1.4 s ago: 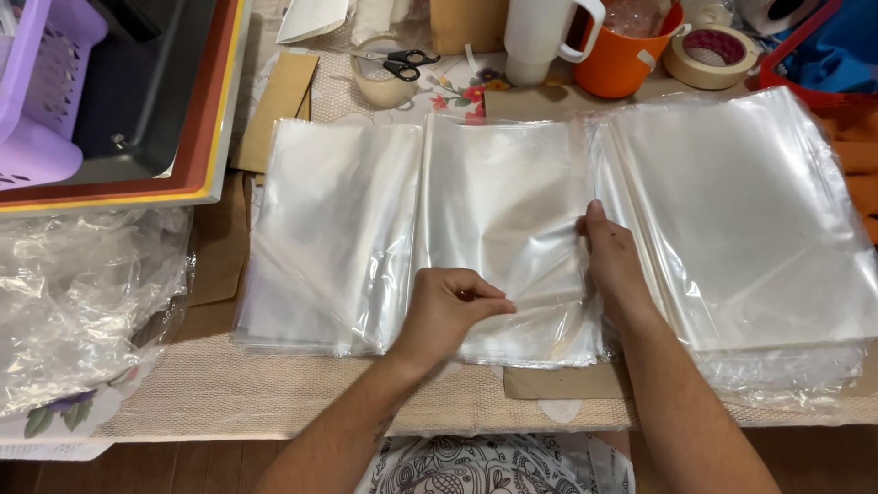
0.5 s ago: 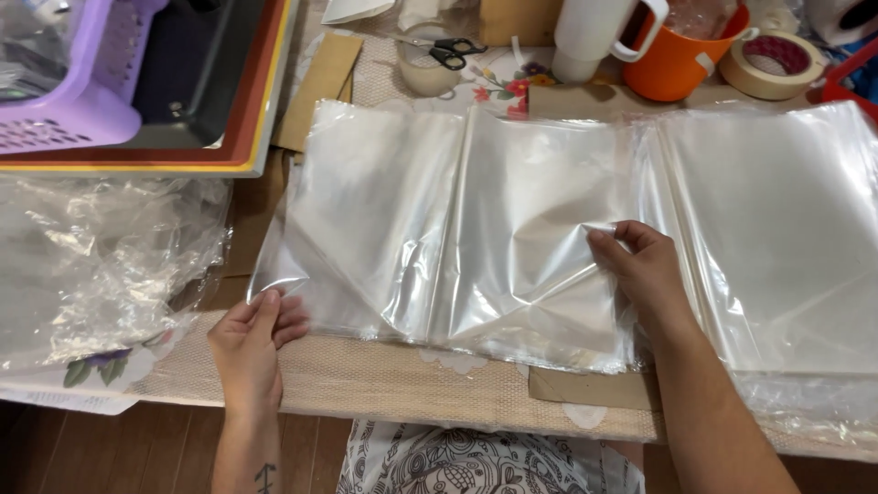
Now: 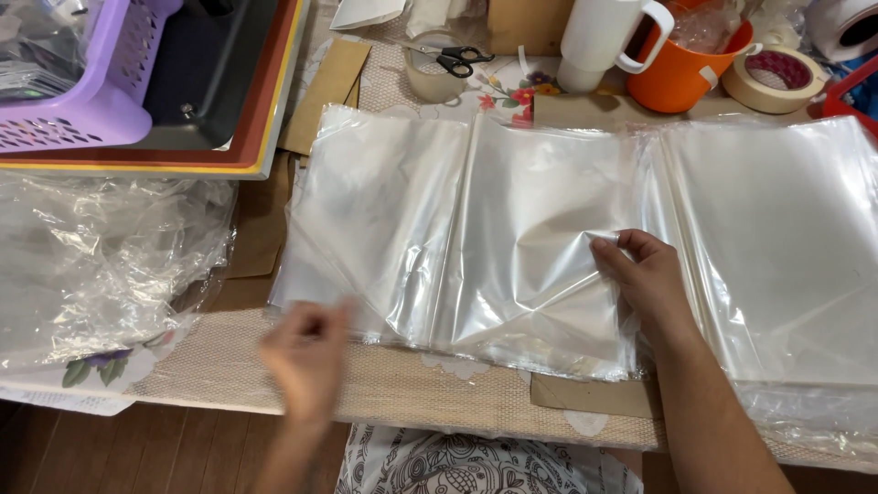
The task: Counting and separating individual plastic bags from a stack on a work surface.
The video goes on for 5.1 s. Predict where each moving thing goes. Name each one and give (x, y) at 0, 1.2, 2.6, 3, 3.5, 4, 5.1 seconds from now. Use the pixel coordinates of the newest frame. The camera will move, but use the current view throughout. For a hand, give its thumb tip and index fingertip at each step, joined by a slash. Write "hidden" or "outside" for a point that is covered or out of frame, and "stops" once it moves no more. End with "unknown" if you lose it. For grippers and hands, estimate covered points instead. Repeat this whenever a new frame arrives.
clear plastic bag: (546, 247) (538, 245) (384, 221) hidden hidden hidden hidden
clear plastic bag: hidden hidden (545, 248) (441, 218) (377, 230) (379, 221) hidden
clear plastic bag: hidden hidden hidden hidden (544, 246) (544, 246) (378, 224)
left hand: (359, 308)/(350, 328) (495, 265)/(481, 249) (552, 305)/(541, 290) (360, 266)/(343, 266) (303, 290)/(294, 293) (536, 346)/(561, 331) (288, 294)/(282, 299)
right hand: (594, 241)/(608, 251) (605, 237)/(602, 250) (623, 223)/(606, 246) (592, 242)/(602, 248) (596, 240)/(608, 250) (599, 240)/(608, 251) (609, 235)/(600, 247)

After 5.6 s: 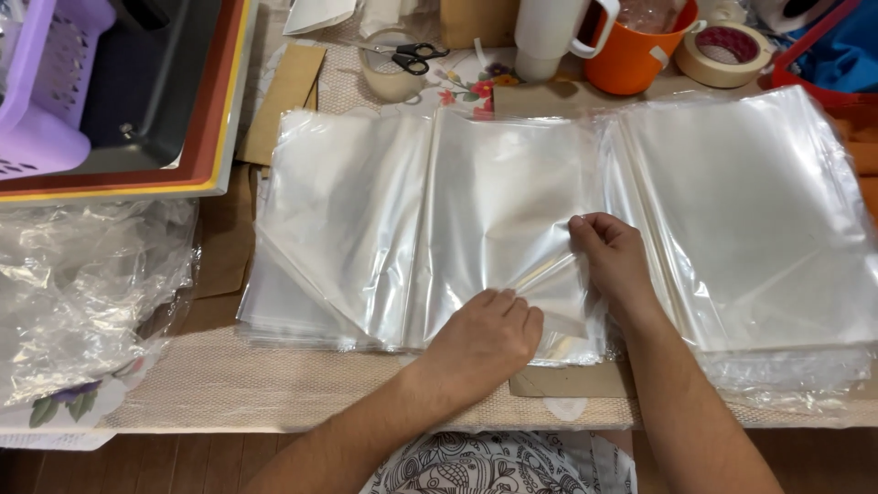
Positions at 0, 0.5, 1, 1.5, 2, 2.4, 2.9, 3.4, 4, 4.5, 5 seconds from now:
clear plastic bag: (508, 236) (501, 235) (327, 220) (341, 227) (341, 227) (341, 227) hidden hidden hidden hidden hidden
clear plastic bag: hidden hidden (510, 240) (510, 240) (512, 241) (499, 239) (343, 211) (339, 228) (339, 228) hidden hidden
clear plastic bag: hidden hidden hidden hidden hidden hidden (511, 241) (511, 241) (505, 239) (336, 219) (337, 230)
left hand: (511, 336)/(535, 314) (474, 266)/(466, 260) (255, 303)/(258, 313) (488, 350)/(524, 322) (492, 303)/(495, 302) (458, 269)/(438, 263) (276, 292)/(232, 283) (493, 346)/(514, 328) (486, 297)/(481, 288) (287, 295)/(290, 298) (488, 361)/(496, 347)
right hand: (574, 221)/(569, 233) (582, 217)/(570, 231) (559, 230)/(573, 235) (561, 228)/(573, 234) (560, 228)/(568, 235) (583, 213)/(572, 231) (561, 227)/(569, 233) (564, 227)/(571, 235) (581, 211)/(573, 230) (557, 230)/(570, 234) (561, 232)/(572, 237)

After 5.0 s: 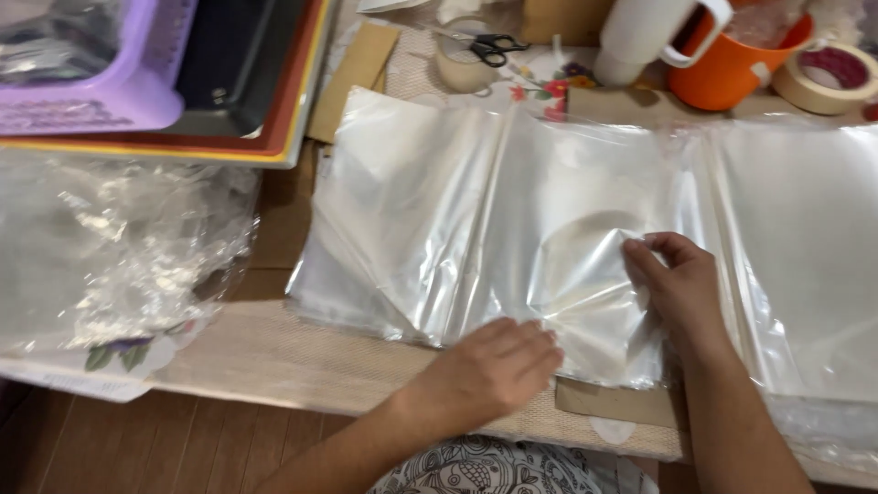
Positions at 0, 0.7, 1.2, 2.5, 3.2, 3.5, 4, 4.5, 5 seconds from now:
clear plastic bag: (576, 247) (564, 247) (390, 206) (403, 210) hidden hidden hidden hidden hidden
clear plastic bag: hidden hidden (570, 250) (556, 243) (427, 229) (555, 242) (572, 245) (431, 206) (402, 221)
left hand: (541, 368)/(553, 355) (523, 297)/(517, 278) (305, 286)/(291, 272) (488, 255)/(475, 231) (313, 268)/(318, 259) (514, 303)/(525, 295) (540, 316)/(524, 264) (354, 267)/(338, 249) (298, 279)/(277, 265)
right hand: (626, 243)/(638, 250) (651, 225)/(636, 245) (634, 237)/(632, 249) (637, 231)/(630, 243) (634, 238)/(631, 245) (629, 238)/(631, 246) (617, 249)/(630, 245) (608, 252)/(628, 245) (606, 253)/(628, 247)

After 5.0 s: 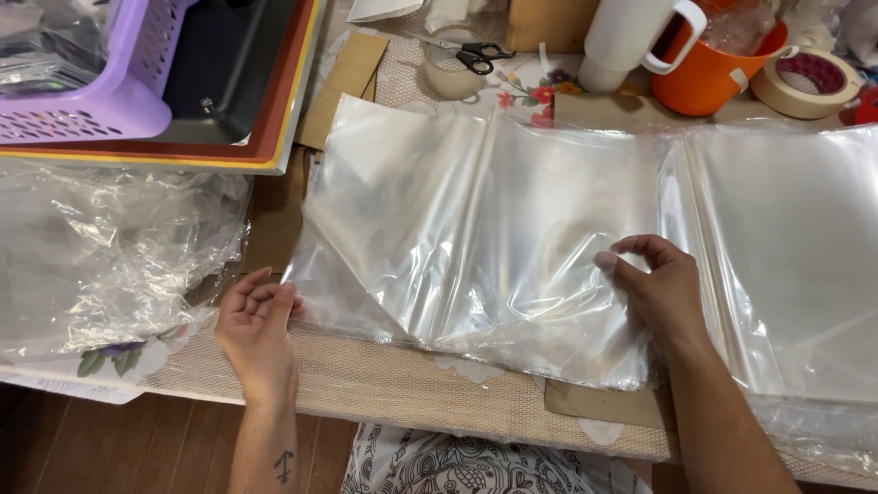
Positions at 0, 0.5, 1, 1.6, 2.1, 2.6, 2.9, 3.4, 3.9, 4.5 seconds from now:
clear plastic bag: (560, 254) (560, 254) (560, 254) (557, 255) (436, 228) (391, 222) (391, 222) (391, 222) hidden hidden
clear plastic bag: hidden hidden hidden hidden hidden (565, 256) (561, 253) (538, 251) (393, 226) (391, 219)
left hand: (287, 285)/(267, 272) (288, 287)/(262, 270) (483, 348)/(491, 339) (507, 311)/(514, 303) (356, 259)/(347, 261) (480, 344)/(498, 339) (523, 345)/(536, 347) (472, 295)/(455, 299) (299, 294)/(251, 275) (519, 343)/(516, 344)

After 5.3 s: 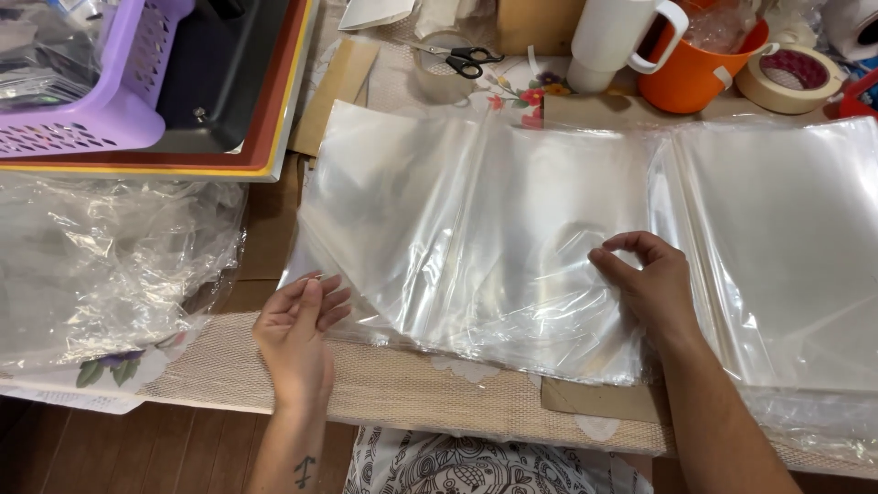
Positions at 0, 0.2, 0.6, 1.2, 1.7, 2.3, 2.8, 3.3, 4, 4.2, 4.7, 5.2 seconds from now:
clear plastic bag: (405, 226) (390, 233) (384, 225) (384, 225) (384, 225) hidden hidden hidden hidden hidden hidden hidden
clear plastic bag: hidden hidden (558, 253) (558, 253) (537, 251) (413, 233) (396, 235) (386, 227) (386, 227) (386, 227) (386, 227) hidden
clear plastic bag: hidden hidden hidden hidden hidden hidden hidden (557, 254) (557, 254) (556, 254) (528, 249) (381, 232)
left hand: (314, 281)/(317, 280) (308, 294)/(317, 293) (328, 288)/(262, 281) (487, 334)/(478, 267) (457, 322)/(456, 312) (353, 319)/(332, 304) (315, 288)/(299, 286) (402, 308)/(374, 308) (478, 348)/(534, 313) (469, 355)/(537, 313) (440, 293)/(444, 289) (303, 305)/(309, 320)
right hand: (590, 254)/(604, 248) (591, 253)/(602, 250) (592, 254)/(605, 251) (596, 252)/(609, 245) (603, 247)/(608, 249) (602, 247)/(606, 248) (600, 248)/(608, 244) (601, 250)/(607, 248) (611, 245)/(609, 252) (614, 244)/(610, 251) (608, 242)/(610, 245) (604, 249)/(607, 250)

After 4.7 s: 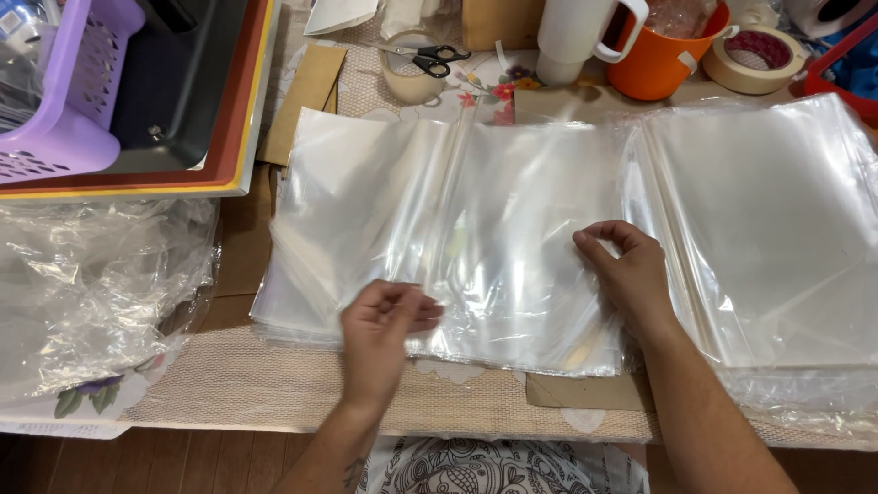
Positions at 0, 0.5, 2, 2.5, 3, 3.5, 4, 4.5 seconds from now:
clear plastic bag: (501, 244) (354, 237) (361, 235) hidden hidden hidden hidden hidden
clear plastic bag: hidden hidden (533, 248) (430, 215) (368, 237) (358, 234) (358, 234) hidden
clear plastic bag: hidden hidden hidden hidden (536, 250) (536, 250) (528, 243) (426, 221)
left hand: (416, 295)/(420, 291) (280, 316)/(287, 331) (475, 334)/(492, 317) (338, 278)/(336, 277) (298, 320)/(264, 313) (482, 324)/(511, 303) (453, 285)/(460, 248) (333, 327)/(268, 290)
right hand: (581, 232)/(584, 235) (577, 239)/(581, 240) (571, 247)/(584, 232) (573, 251)/(586, 232) (573, 249)/(582, 235) (568, 255)/(580, 232) (608, 216)/(581, 227) (571, 256)/(581, 224)

